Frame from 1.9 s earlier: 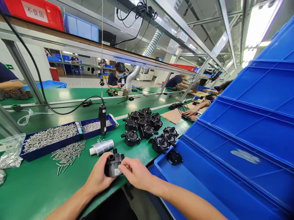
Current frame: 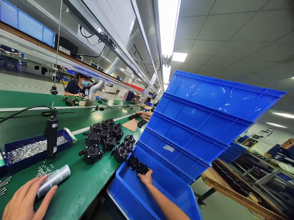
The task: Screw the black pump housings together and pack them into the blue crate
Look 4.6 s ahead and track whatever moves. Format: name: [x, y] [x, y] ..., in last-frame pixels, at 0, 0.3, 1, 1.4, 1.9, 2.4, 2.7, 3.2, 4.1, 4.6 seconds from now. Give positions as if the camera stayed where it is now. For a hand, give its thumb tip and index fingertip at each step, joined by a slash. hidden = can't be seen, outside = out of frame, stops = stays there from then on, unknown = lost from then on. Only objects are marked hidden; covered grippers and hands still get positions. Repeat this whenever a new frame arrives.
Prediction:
roll of silver labels: hidden [50, 181] [60, 180] [60, 183] [59, 183] [58, 182] [57, 183] [56, 185] [60, 181] [58, 184]
black pump housing: [92, 153] [92, 153] [92, 153] [92, 153] [92, 153] [92, 153] [92, 153] [92, 153] [90, 156] [82, 199]

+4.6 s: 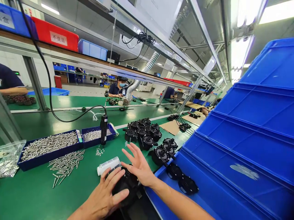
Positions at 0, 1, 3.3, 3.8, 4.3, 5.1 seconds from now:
black pump housing: [126, 185] [119, 177] [207, 208] [208, 205] [208, 203] [208, 203]
black pump housing: [160, 155] [160, 155] [160, 155] [160, 155] [150, 162] [115, 179]
left hand: [118, 193]/[128, 191] [116, 183]/[117, 167] unknown
right hand: [128, 167]/[131, 145] [126, 183]/[133, 157] [202, 214]/[203, 194] [188, 188]/[192, 171] [152, 156]/[158, 139] [125, 178]/[127, 161]

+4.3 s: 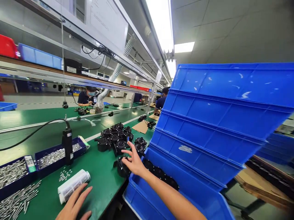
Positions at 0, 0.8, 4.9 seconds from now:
black pump housing: [123, 166] [84, 201] [181, 193]
black pump housing: [138, 150] [138, 150] [100, 204]
right hand: [123, 159]/[127, 141] [92, 195]/[97, 174] [100, 204]/[96, 169]

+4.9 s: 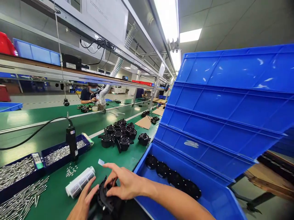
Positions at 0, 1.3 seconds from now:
black pump housing: [107, 199] [92, 196]
left hand: [104, 210]/[99, 186] [93, 203]/[90, 184]
right hand: [107, 199]/[101, 166] [94, 200]/[104, 199]

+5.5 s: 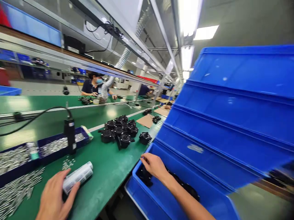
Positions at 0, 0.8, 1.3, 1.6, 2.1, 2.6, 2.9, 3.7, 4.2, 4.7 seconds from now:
roll of silver labels: hidden [80, 182] [78, 186] [79, 189] [77, 186] [78, 188] [72, 190] [77, 168] stops
black pump housing: [124, 141] [124, 141] [124, 141] [124, 141] [124, 141] [124, 141] [124, 141] [113, 161] [92, 200] [78, 192]
right hand: [140, 161]/[138, 161] [88, 171]/[89, 174] [89, 176]/[84, 178] [85, 176]/[82, 163] [88, 173]/[82, 167] [79, 179]/[79, 152] [78, 183]/[70, 168] [115, 156]/[115, 140] [109, 194]/[101, 173] [92, 192]/[100, 153]

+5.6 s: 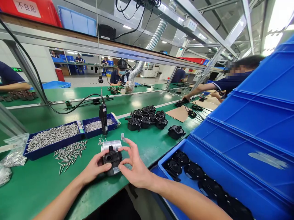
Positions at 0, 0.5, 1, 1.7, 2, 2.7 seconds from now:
black pump housing: [113, 162] [112, 162] [115, 170] [97, 160] stops
black pump housing: [133, 124] [133, 124] [133, 124] [134, 142] [130, 174] [123, 170]
left hand: [110, 164]/[110, 151] [110, 164]/[110, 151] [111, 178]/[116, 157] [111, 169]/[117, 160] [120, 180]/[134, 180] [114, 176]/[120, 164]
right hand: [120, 166]/[125, 139] [121, 167]/[120, 158] [126, 150]/[130, 131] [135, 135]/[142, 120] [127, 160]/[133, 133] [128, 176]/[131, 153]

